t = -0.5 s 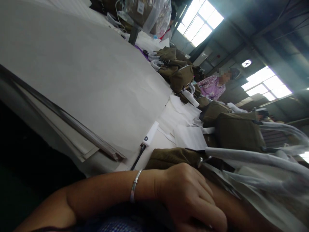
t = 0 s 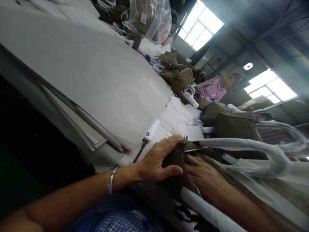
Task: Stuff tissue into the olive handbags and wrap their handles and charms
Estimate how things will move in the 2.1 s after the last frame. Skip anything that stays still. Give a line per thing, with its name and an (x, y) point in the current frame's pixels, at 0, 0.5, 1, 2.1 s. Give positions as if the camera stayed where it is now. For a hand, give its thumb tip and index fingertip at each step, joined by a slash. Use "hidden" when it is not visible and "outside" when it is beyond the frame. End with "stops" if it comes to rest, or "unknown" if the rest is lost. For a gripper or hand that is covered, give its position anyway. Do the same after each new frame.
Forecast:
olive handbag with white-wrapped handles: (188, 177) (195, 181) (206, 198) (206, 198)
beige stuffing tissue paper: (273, 190) outside (284, 230) (294, 200)
left hand: (183, 166)/(184, 138) (190, 147)/(194, 127) (267, 230)/outside outside/(289, 191)
right hand: (178, 182)/(168, 177) (210, 187)/(199, 174) outside/(295, 225) outside/(304, 212)

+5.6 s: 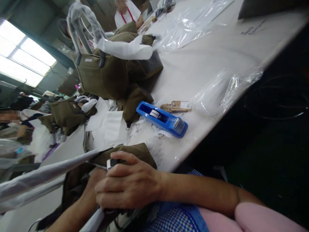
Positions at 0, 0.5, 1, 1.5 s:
olive handbag with white-wrapped handles: (106, 180) (107, 191) (82, 229) outside
right hand: (100, 205)/(95, 207) (98, 223)/(94, 222) (111, 193)/(98, 194) (96, 163)/(105, 157)

